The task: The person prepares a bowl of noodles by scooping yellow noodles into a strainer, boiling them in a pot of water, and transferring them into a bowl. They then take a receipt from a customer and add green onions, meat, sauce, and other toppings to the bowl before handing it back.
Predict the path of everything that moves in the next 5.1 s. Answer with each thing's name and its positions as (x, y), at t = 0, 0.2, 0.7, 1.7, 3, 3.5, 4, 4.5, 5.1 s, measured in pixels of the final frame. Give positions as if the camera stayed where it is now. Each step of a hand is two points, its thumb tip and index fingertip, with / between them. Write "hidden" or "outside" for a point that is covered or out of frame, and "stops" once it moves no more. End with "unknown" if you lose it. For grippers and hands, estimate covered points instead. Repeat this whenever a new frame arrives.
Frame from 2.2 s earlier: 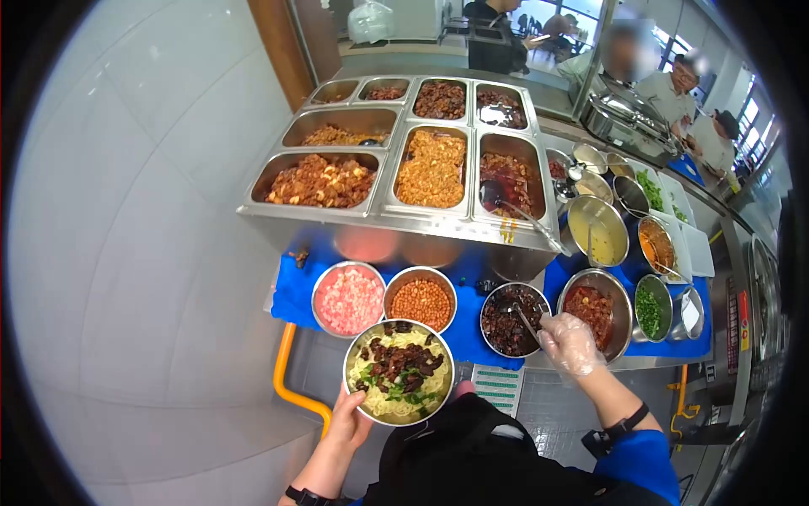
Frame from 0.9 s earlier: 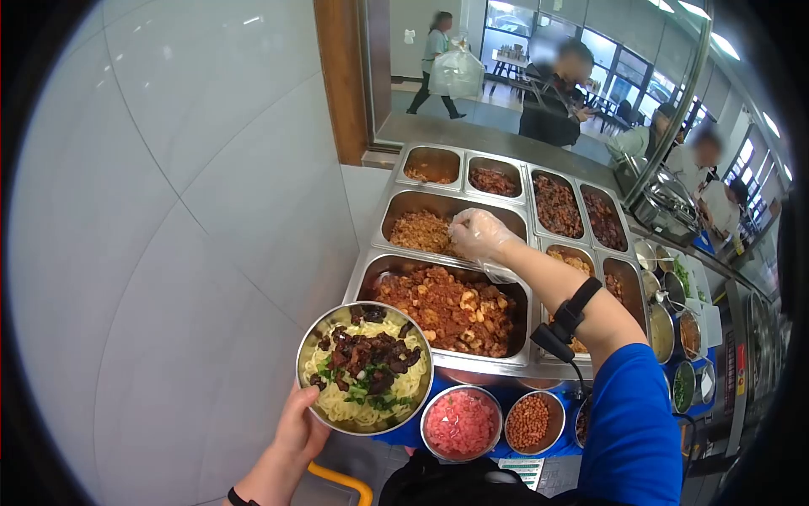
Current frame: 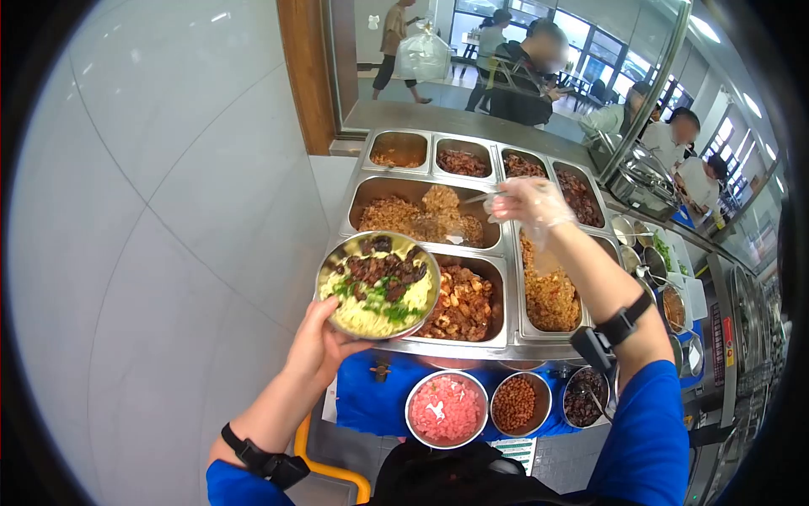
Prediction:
steel bowl of noodles: (378, 285) (398, 269) (424, 271) (650, 438) (678, 364) (671, 368) (667, 360) stops
minced meat ladle: (469, 200) (473, 202) (495, 229) hidden hidden hidden hidden hidden hidden
left hand: (333, 298)/(353, 293) (358, 279)/(368, 277) (386, 287)/(384, 273) (651, 449)/(637, 430) (687, 374)/(667, 368) (677, 380)/(659, 374) (674, 373)/(655, 367) stops
right hand: (507, 183)/(501, 189) (534, 195)/(520, 196) (573, 250)/(550, 239) (692, 428)/(682, 409) (688, 327)/(685, 321) (687, 327)/(685, 323) (692, 321)/(688, 321) (684, 338)/(681, 333) (682, 337)/(679, 330)

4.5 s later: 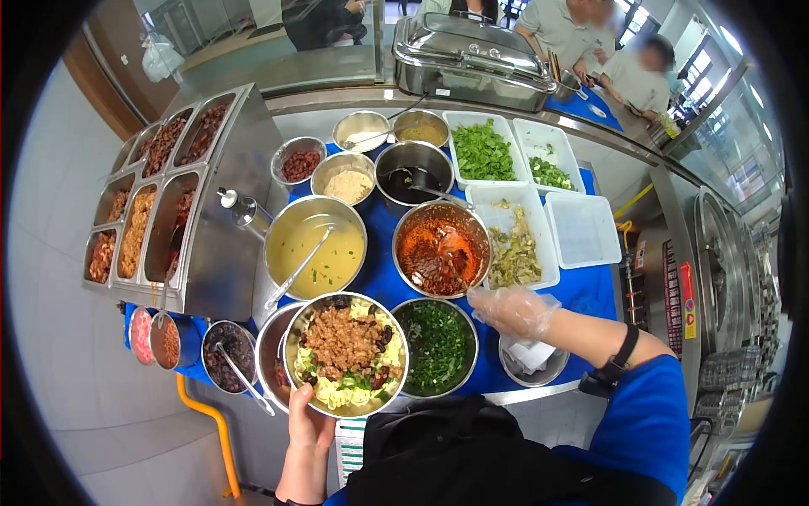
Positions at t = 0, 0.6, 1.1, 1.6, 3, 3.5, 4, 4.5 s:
steel bowl of noodles: (345, 354) (351, 351) (364, 346) (362, 345) (405, 303) (406, 298) (399, 291) (379, 298)
chili oil ladle: (453, 280) (448, 272) (464, 270) (479, 247) (480, 278) (480, 279) (471, 282) (475, 242)
left hand: (307, 387)/(315, 358) (315, 383)/(320, 356) (325, 378)/(331, 350) (324, 375)/(327, 348) (374, 329)/(367, 305) (374, 325)/(367, 298) (367, 320)/(359, 294) (348, 329)/(342, 302)
right hand: (484, 309)/(476, 296) (477, 305)/(463, 288) (493, 306)/(485, 293) (509, 256)/(501, 254) (603, 291)/(587, 288) (614, 295)/(596, 292) (601, 291)/(582, 289) (533, 237)/(525, 242)

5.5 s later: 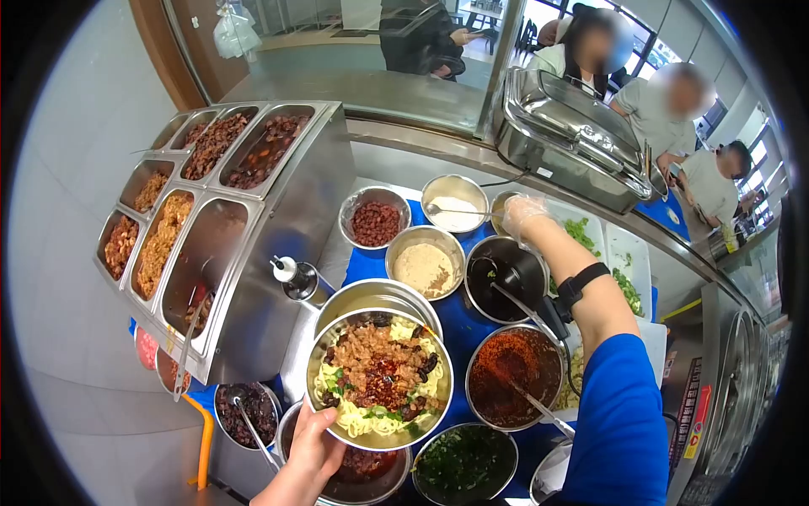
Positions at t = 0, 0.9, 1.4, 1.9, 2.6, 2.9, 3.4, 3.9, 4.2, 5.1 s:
steel bowl of noodles: (379, 378) (415, 349) (397, 337) (396, 342) (374, 360) (368, 370) (407, 349) (418, 352) (427, 351) (423, 384)
small long-handled seasoning spoon: (465, 211) (498, 204) (496, 200) (469, 213) (455, 256) (451, 265) (552, 241) (539, 231) (562, 223) (477, 273)
left hand: (335, 412)/(333, 374) (375, 382)/(368, 352) (361, 369)/(359, 345) (360, 373)/(353, 350) (339, 393)/(338, 368) (334, 405)/(334, 380) (376, 384)/(368, 356) (388, 385)/(376, 358) (395, 383)/(381, 354) (378, 423)/(375, 382)
right hand: (511, 220)/(513, 216) (538, 218)/(538, 225) (557, 212)/(558, 216) (513, 218)/(514, 215) (494, 253)/(501, 257) (494, 262)/(497, 266) (621, 253)/(616, 260) (567, 240)/(565, 241) (597, 242)/(593, 242) (516, 271)/(522, 274)

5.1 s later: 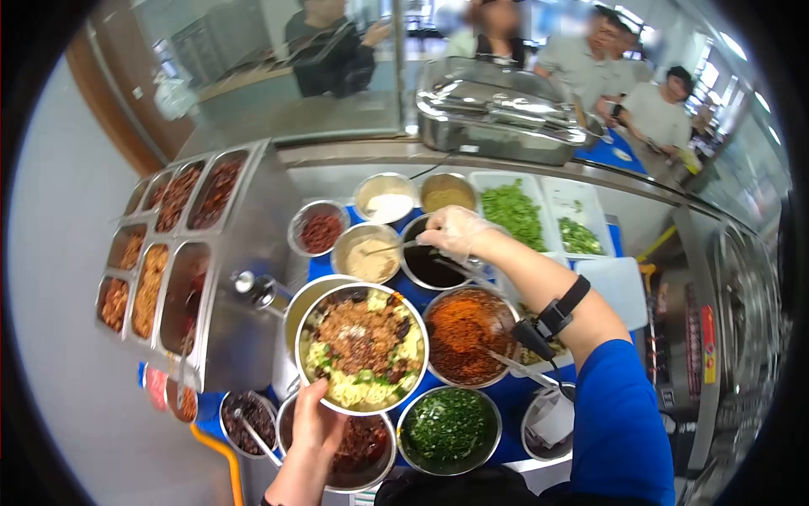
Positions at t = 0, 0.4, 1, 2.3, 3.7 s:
steel bowl of noodles: (362, 348) (448, 398) (595, 483) (668, 375) (650, 150)
small long-handled seasoning spoon: (392, 248) (428, 304) hidden hidden hidden
left hand: (325, 382)/(326, 355) (399, 429)/(406, 390) outside/(577, 479) (672, 399)/(657, 386) (651, 153)/(644, 155)
right hand: (428, 238)/(439, 240) (579, 309)/(570, 307) (630, 423)/(640, 400) (674, 386)/(665, 377) (713, 332)/(710, 335)

